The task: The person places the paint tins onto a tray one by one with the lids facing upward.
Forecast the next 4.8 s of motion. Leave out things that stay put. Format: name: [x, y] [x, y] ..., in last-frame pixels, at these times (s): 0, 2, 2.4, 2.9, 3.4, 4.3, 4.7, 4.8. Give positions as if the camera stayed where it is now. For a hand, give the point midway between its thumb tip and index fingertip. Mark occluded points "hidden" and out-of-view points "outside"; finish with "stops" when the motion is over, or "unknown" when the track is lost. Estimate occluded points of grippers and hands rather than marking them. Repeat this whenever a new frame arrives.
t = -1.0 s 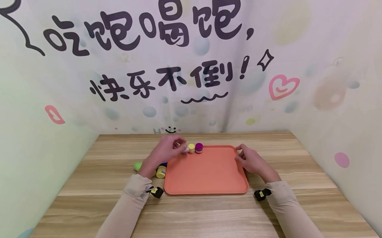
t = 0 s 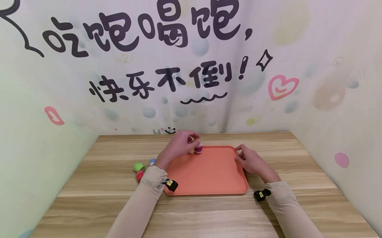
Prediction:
gold-lidded paint tin: [199, 145] [207, 144] [207, 144] [206, 146] [206, 147] stops
left hand: [200, 140] [211, 144] [211, 145] [210, 147] [209, 147] [206, 143] [199, 140] [197, 140]

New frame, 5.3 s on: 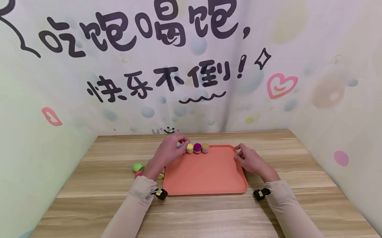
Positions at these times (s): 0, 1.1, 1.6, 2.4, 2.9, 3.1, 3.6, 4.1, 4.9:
left hand: [189, 143] [168, 150] [163, 158] [164, 160] [164, 159] [164, 159] [164, 159] [166, 159] [169, 156]

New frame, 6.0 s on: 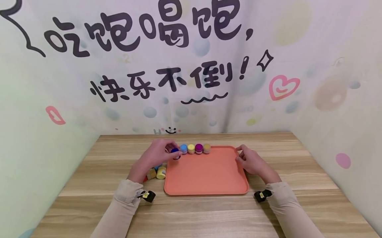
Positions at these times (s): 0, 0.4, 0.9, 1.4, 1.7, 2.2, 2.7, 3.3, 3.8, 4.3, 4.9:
dark blue paint tin: [175, 154] [181, 151] [186, 149] [193, 146] [198, 146] [204, 144] [209, 142] [214, 142] [215, 144] [215, 147] [214, 148]
left hand: [180, 152] [185, 151] [190, 149] [197, 146] [202, 145] [208, 143] [213, 141] [218, 141] [219, 144] [218, 146] [218, 147]

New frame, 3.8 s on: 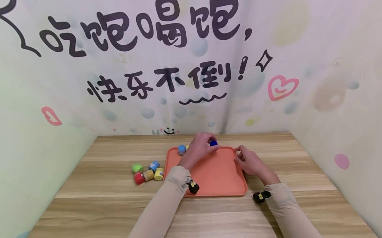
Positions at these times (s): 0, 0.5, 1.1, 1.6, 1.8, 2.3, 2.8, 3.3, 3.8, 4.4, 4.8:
left hand: [217, 144] [217, 147] [217, 148] [216, 143] [214, 140] [202, 141] [191, 139] [181, 143] [173, 148] [160, 159] [158, 163]

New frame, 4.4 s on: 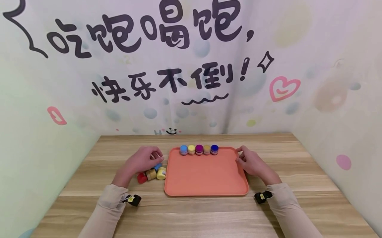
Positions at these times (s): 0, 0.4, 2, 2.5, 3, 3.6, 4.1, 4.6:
light blue paint tin: [158, 167] [158, 167] [158, 162] [162, 159] [167, 158] [173, 157] [178, 156] [182, 156]
left hand: [162, 159] [161, 163] [162, 160] [165, 158] [170, 157] [176, 157] [181, 156] [184, 155]

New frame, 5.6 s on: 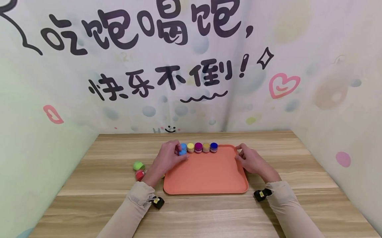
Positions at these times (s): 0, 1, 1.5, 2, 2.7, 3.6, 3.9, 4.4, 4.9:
yellow paint tin: [160, 173] [160, 173] [160, 173] [160, 173] [160, 174] [161, 169] [161, 165] [165, 160] [169, 155]
left hand: [184, 154] [180, 148] [172, 150] [164, 159] [165, 168] [165, 164] [165, 163] [168, 158] [172, 152]

